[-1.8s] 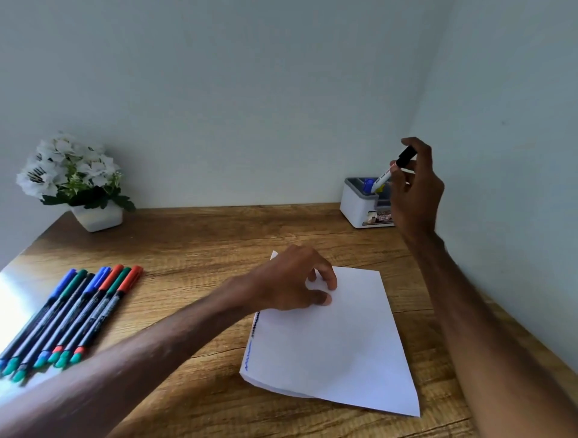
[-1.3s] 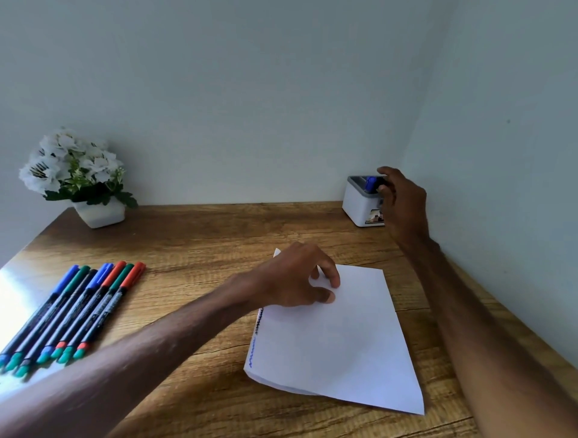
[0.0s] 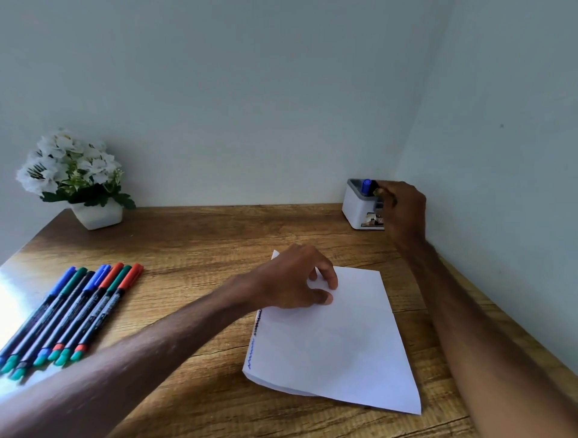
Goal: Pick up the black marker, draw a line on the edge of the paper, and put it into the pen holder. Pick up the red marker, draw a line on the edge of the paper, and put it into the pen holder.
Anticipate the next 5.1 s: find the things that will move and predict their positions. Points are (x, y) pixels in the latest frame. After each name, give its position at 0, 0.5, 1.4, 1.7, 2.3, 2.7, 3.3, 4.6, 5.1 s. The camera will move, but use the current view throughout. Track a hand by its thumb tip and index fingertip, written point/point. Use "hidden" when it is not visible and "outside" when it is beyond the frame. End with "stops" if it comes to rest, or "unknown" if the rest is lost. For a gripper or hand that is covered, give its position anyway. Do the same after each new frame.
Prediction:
red marker: (108, 311) (108, 311) (108, 311) (106, 328) (145, 317) (212, 270) (253, 278) (292, 288) (292, 283)
red marker cap: (131, 276) (131, 276) (132, 272) (133, 270) (175, 263) (178, 233) (216, 282) (224, 287) (217, 285)
white paper: (332, 332) (332, 332) (332, 332) (332, 332) (332, 332) (332, 332) (332, 332) (314, 331) (291, 348)
left hand: (332, 296)/(337, 284) (331, 295)/(337, 285) (152, 260)/(151, 248) (134, 267)/(121, 257) (179, 267)/(159, 280) (189, 242)/(198, 248) (226, 290)/(236, 268) (252, 375)/(236, 294) (229, 369)/(215, 308)
right hand: (387, 193)/(379, 181) (373, 185)/(371, 178) (236, 273)/(231, 270) (237, 272)/(230, 270) (239, 259)/(231, 257) (224, 246)/(213, 261) (225, 284)/(214, 284) (248, 298)/(239, 303) (245, 318)/(242, 320)

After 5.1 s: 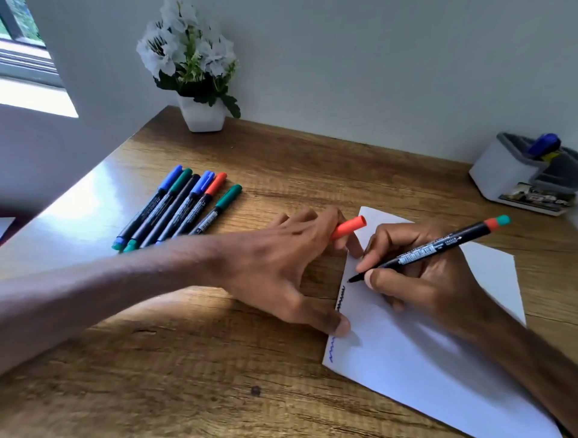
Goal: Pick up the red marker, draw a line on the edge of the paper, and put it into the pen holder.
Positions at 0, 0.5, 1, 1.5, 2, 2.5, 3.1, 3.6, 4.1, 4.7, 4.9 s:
red marker: (432, 248) (438, 255) (433, 257) (432, 253) (430, 249) (429, 246) (431, 242) (436, 231) (425, 240) (422, 235) (423, 244)
left hand: (349, 327)/(338, 252) (354, 339)/(349, 249) stops
right hand: (366, 274)/(364, 275) (365, 279)/(364, 281) (361, 284)/(359, 285) (361, 278)/(362, 281) (363, 273)/(364, 277) (363, 264)/(362, 269) (361, 255)/(364, 263) (375, 250)/(367, 252) (367, 270)/(359, 269) (366, 259)/(358, 261) (365, 274)/(358, 277)

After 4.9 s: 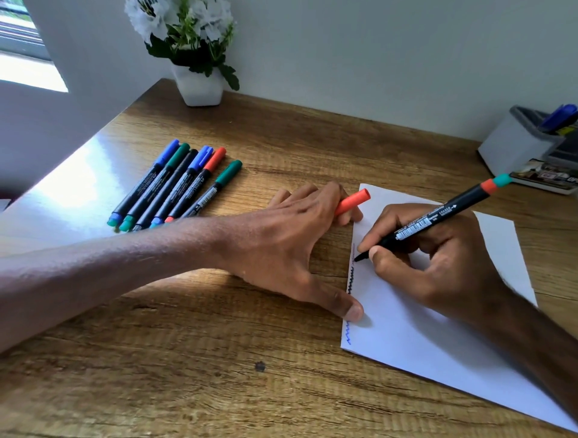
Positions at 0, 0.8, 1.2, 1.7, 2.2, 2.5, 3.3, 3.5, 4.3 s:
red marker: (433, 218) (498, 177) (492, 177) (477, 175) (466, 187) (468, 170) outside outside outside
red marker cap: (353, 200) (353, 179) (348, 191) (355, 189) (377, 189) (382, 177) (553, 93) outside outside
left hand: (358, 313)/(346, 224) (347, 184)/(338, 207) (350, 198)/(353, 198) (358, 194)/(363, 188) (376, 190)/(377, 185) (390, 185)/(393, 183) (522, 153)/(501, 135) (484, 222)/(464, 210) (471, 233)/(470, 210)
right hand: (372, 250)/(364, 253) (436, 180)/(414, 173) (427, 185)/(420, 175) (408, 188)/(412, 179) (405, 194)/(404, 174) (416, 182)/(414, 169) (549, 131)/(554, 110) outside outside

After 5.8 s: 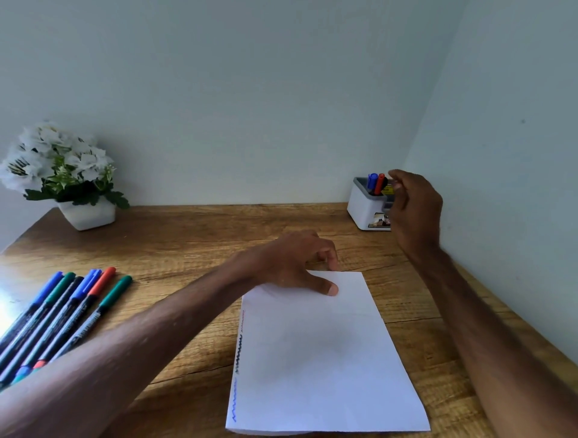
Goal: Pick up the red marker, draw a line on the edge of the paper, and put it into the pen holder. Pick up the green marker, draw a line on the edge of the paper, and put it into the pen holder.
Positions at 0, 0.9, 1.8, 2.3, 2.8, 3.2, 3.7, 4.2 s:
green marker: (90, 321) (90, 321) (125, 284) (156, 278) (186, 273) (217, 259) (292, 260) hidden
green marker cap: (117, 292) (117, 292) (124, 282) (158, 275) (190, 268) (228, 247) (288, 219) hidden
bunch of colored markers: (48, 321) (48, 321) (62, 289) (113, 286) (129, 284) stops
left hand: (337, 286)/(336, 267) (276, 253)/(280, 248) (146, 278)/(132, 263) (203, 257)/(196, 230) (197, 273)/(172, 269) (227, 254)/(213, 260) (249, 287)/(250, 284) (244, 289)/(251, 242)
right hand: (403, 187)/(397, 172) (293, 247)/(280, 256) (243, 297)/(244, 284) (243, 297)/(242, 284) (251, 290)/(247, 286) (244, 252)/(240, 262) (293, 214)/(279, 220) (229, 280)/(226, 301)

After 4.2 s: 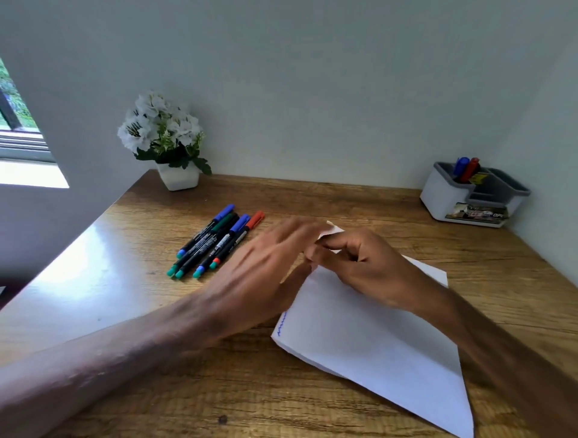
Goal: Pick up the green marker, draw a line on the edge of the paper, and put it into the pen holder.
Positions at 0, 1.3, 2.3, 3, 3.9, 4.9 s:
green marker: hidden (377, 234) (361, 265) (363, 265) (365, 259) (331, 233)
left hand: (319, 260)/(330, 216) (329, 308)/(325, 260) (337, 329)/(316, 261) (337, 330)/(315, 262) (339, 331)/(313, 265) (307, 245)/(307, 259)
right hand: (307, 249)/(302, 269) (345, 225)/(334, 230) (328, 286)/(327, 288) (327, 287)/(326, 288) (330, 276)/(330, 281) (366, 220)/(354, 195)

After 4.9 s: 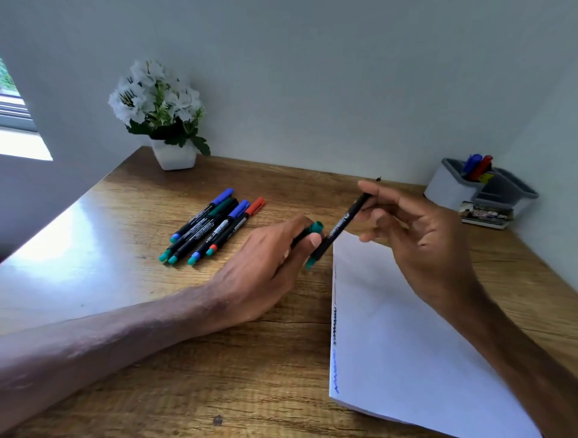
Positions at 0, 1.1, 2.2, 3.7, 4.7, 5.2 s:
green marker: (342, 224) (381, 236) (365, 248) (514, 101) (468, 156) (467, 160)
green marker cap: (311, 231) (309, 231) (318, 248) (538, 67) (468, 155) (467, 159)
left hand: (314, 235)/(312, 251) (314, 236)/(322, 220) (326, 247)/(324, 257) (374, 244)/(375, 234) stops
right hand: (377, 212)/(366, 186) (358, 239)/(353, 223) (350, 253)/(347, 245) (503, 103)/(547, 46) (476, 145)/(468, 146) (508, 126)/(488, 127)

